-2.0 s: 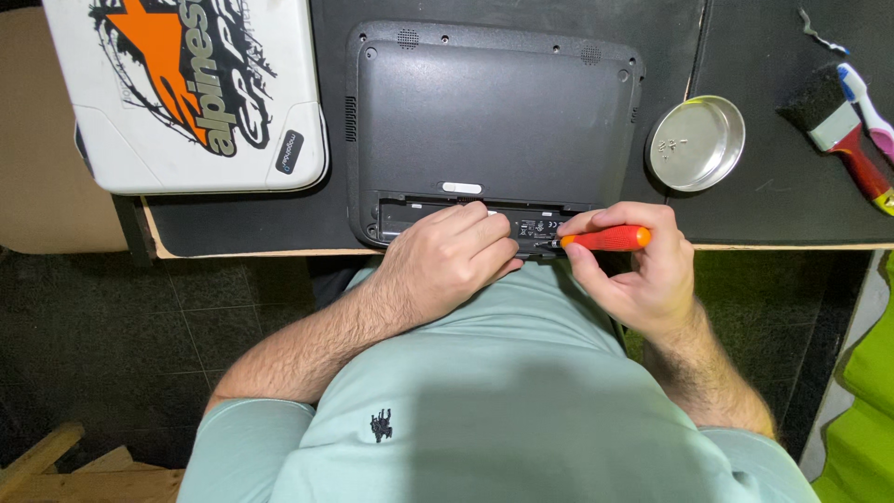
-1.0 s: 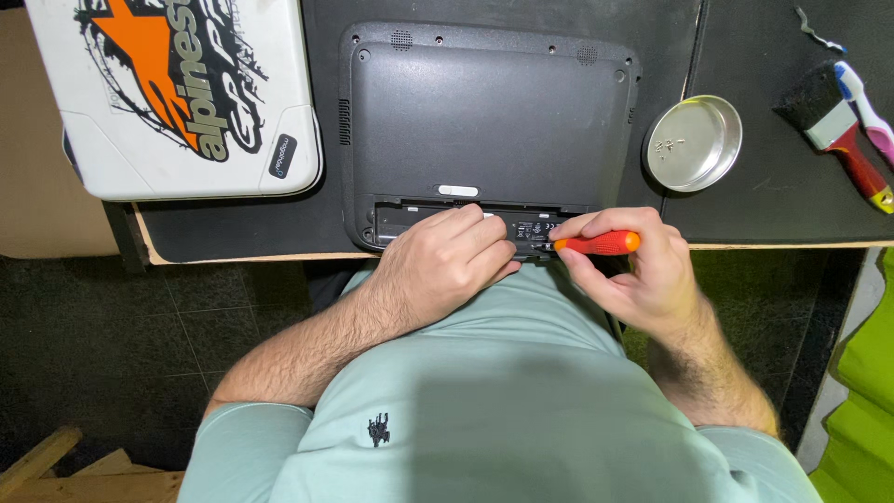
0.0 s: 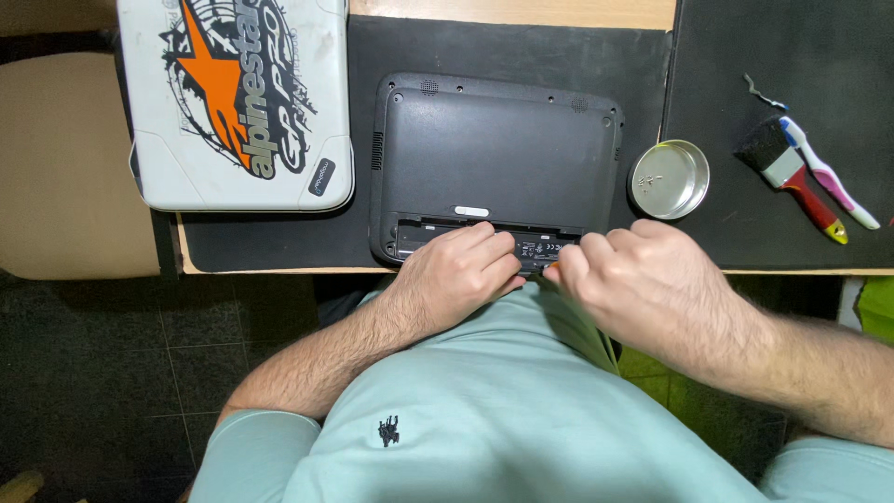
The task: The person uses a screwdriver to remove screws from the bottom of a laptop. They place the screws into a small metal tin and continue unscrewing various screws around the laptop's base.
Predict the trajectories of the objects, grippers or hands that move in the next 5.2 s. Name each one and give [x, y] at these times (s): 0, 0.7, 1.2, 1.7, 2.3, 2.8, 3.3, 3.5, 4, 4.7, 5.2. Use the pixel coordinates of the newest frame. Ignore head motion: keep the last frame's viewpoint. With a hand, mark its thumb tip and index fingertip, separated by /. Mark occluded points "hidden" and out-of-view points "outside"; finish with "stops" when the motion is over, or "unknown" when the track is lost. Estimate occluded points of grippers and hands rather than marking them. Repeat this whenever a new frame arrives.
orange-red screwdriver: [552, 268] [553, 268] [544, 271] [546, 269] hidden hidden [658, 281] [719, 242] [719, 205] [743, 211] [783, 213]
left hand: [527, 274]/[496, 273] [528, 274]/[496, 273] [527, 275]/[497, 275] [529, 273]/[497, 273] [530, 270]/[496, 273] [523, 268]/[503, 266] [528, 270]/[524, 267] [528, 270]/[526, 267] [527, 271]/[532, 264] stops
right hand: [548, 268]/[596, 282] [554, 274]/[602, 287] [610, 276]/[588, 288] [599, 272]/[597, 289] [602, 271]/[589, 291] [581, 264]/[574, 264] [627, 282]/[636, 273] [702, 236]/[704, 230] [708, 192]/[726, 194] [748, 207]/[761, 204] [684, 202]/[749, 212]

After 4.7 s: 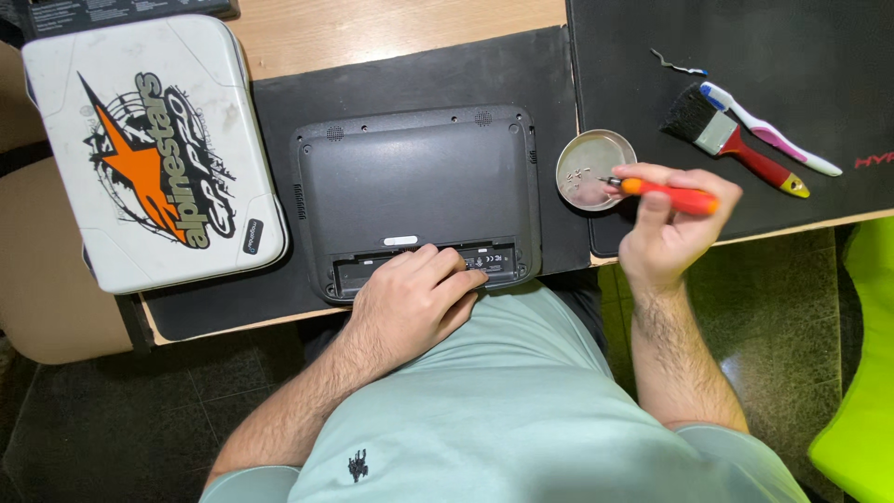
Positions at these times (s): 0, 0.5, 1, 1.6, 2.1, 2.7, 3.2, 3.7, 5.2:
orange-red screwdriver: [661, 194] [705, 188] [661, 195] [643, 202] [637, 215] [643, 225] [664, 215] [667, 214] [656, 188]
left hand: [471, 285]/[476, 278] [472, 286]/[475, 280] [472, 291]/[475, 281] [472, 289]/[475, 280] [434, 296]/[439, 284] [354, 261]/[349, 273] [362, 264]/[357, 274] [366, 281]/[360, 285] [346, 291]/[338, 291]
right hand: [660, 191]/[679, 183] [609, 193]/[673, 192] [587, 209]/[617, 210] [587, 210]/[618, 210] [594, 212]/[623, 213] [605, 207]/[626, 219] [608, 212]/[634, 217] [607, 200]/[640, 217] [597, 191]/[642, 146]

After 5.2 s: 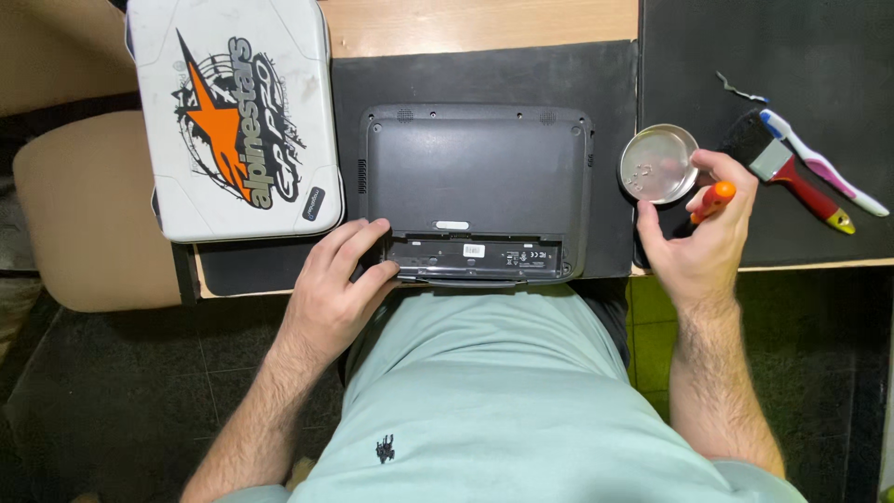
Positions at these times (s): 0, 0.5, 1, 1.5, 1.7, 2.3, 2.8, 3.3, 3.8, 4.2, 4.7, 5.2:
dark gray laptop: [475, 193] [479, 216] [478, 221] [500, 183] [518, 98] [488, 214] [486, 229] [494, 229] [486, 199] [484, 201] [485, 221] [494, 226]
orange-red screwdriver: [710, 204] [683, 225] [634, 281] [714, 209] [719, 146] [660, 187] [652, 205] [663, 230] [662, 234] [665, 230] [676, 224] [683, 240]
left hand: [393, 268]/[386, 267] [400, 292]/[384, 282] [403, 285]/[381, 279] [374, 206]/[323, 135] [380, 88]/[350, 41] [413, 258]/[357, 190] [417, 315]/[390, 216] [378, 345]/[401, 233] outside outside [312, 108]/[389, 123] [451, 311]/[459, 284]
right hand: [647, 202]/[701, 161] [619, 226]/[660, 236] [565, 331]/[615, 293] [629, 207]/[682, 215] [628, 147]/[682, 159] [597, 204]/[646, 207] [589, 225]/[639, 226] [636, 257]/[644, 257] [612, 267]/[653, 263] [618, 263]/[654, 258] [643, 250]/[653, 254] [639, 263]/[656, 266]

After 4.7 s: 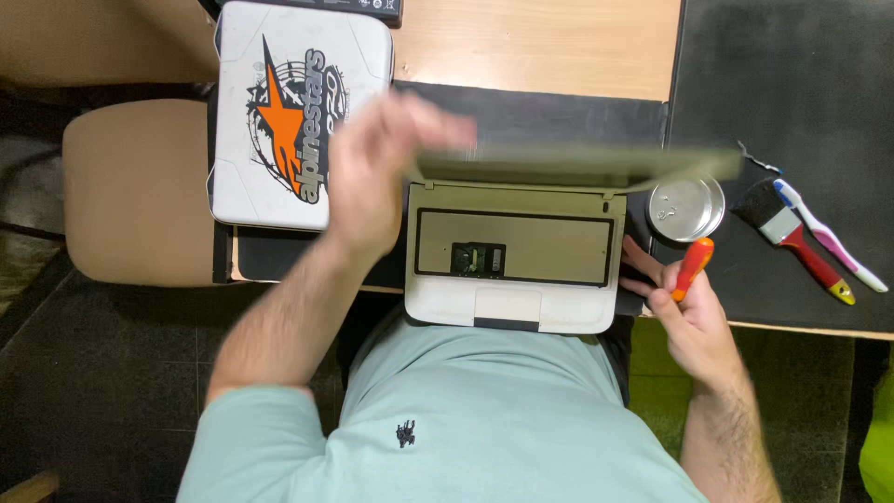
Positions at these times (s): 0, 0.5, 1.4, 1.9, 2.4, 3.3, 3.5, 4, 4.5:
dark gray laptop: [514, 240] [518, 250] [461, 218] [508, 232] [508, 223] [526, 230] stops
orange-red screwdriver: [690, 270] [695, 286] [604, 270] [619, 293] [722, 202] [584, 62] [609, 57] [631, 58] [620, 62]
small round metal tin: [686, 207] [686, 207] [686, 207] [686, 207] [686, 204] [561, 95] stops
left hand: [402, 112]/[454, 136] [469, 322]/[481, 297] [352, 246]/[353, 202] [443, 278]/[398, 217] [494, 314]/[484, 241] [528, 237]/[516, 191] [545, 226]/[532, 193] [546, 215]/[534, 191] [544, 217]/[535, 192]
right hand: [657, 290]/[666, 295] [651, 303]/[667, 308] [545, 286]/[572, 227] [551, 311]/[609, 306] [648, 227]/[732, 177] [542, 143]/[574, 64] [570, 87]/[582, 47] [602, 71]/[641, 32] [590, 73]/[626, 39]

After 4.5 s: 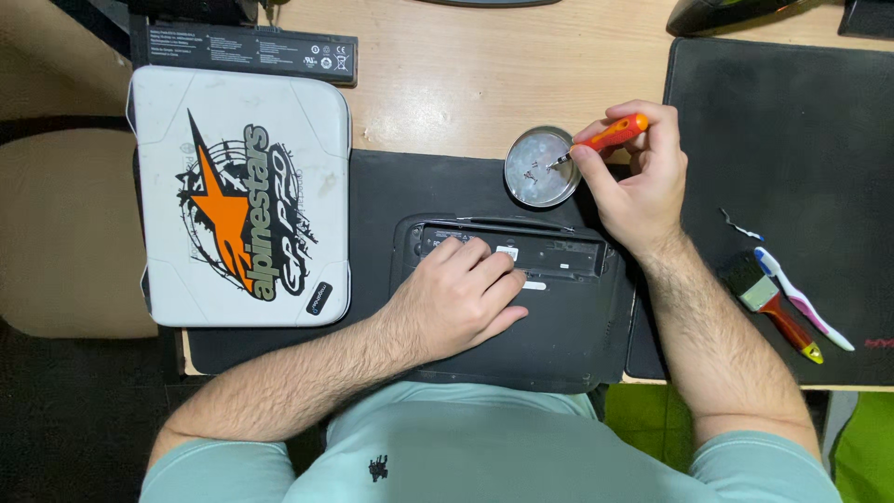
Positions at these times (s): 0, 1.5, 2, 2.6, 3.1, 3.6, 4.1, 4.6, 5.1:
dark gray laptop: [508, 303] [508, 303] [508, 303] [508, 303] [505, 306] [498, 293] [485, 284] [480, 275] [480, 276]
orange-red screwdriver: [606, 138] [586, 245] [589, 253] [587, 266] [632, 238] [605, 208] [675, 278] [643, 401] [628, 401]
tiny metal screw: hidden [517, 268] [515, 270] [514, 270] [541, 252] [518, 228] [575, 286] [576, 378] [575, 373]
left hand: [526, 309]/[516, 279] [515, 268]/[518, 263] [514, 269]/[515, 265] [514, 267]/[514, 262] [527, 356]/[516, 302] [500, 390]/[518, 293] [505, 373]/[512, 290] [562, 392]/[559, 385] [561, 389]/[560, 382]
right hand: [574, 146]/[614, 115] [559, 254]/[596, 224] [559, 262]/[599, 236] [552, 273]/[599, 250] [606, 244]/[652, 220] [578, 211]/[626, 186] [651, 286]/[699, 257] [624, 401]/[670, 385] [607, 396]/[651, 385]

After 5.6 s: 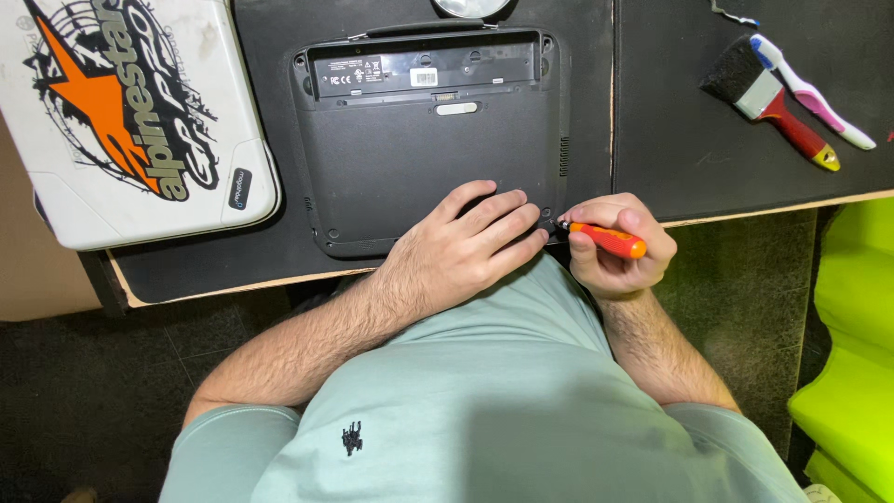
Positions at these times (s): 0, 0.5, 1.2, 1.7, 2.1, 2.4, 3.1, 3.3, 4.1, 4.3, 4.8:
orange-red screwdriver: [603, 239] [606, 229] [569, 225] [573, 228] [570, 230] [565, 229] [567, 225] [568, 225] [570, 222] hidden hidden
right hand: [575, 235]/[622, 215] [570, 224]/[602, 217] [629, 218]/[624, 250] [571, 237]/[617, 243] [572, 239]/[611, 243] [571, 232]/[615, 252] [634, 232]/[609, 254] [619, 233]/[615, 251] [624, 230]/[615, 248] [625, 233]/[599, 236] [642, 233]/[603, 247]

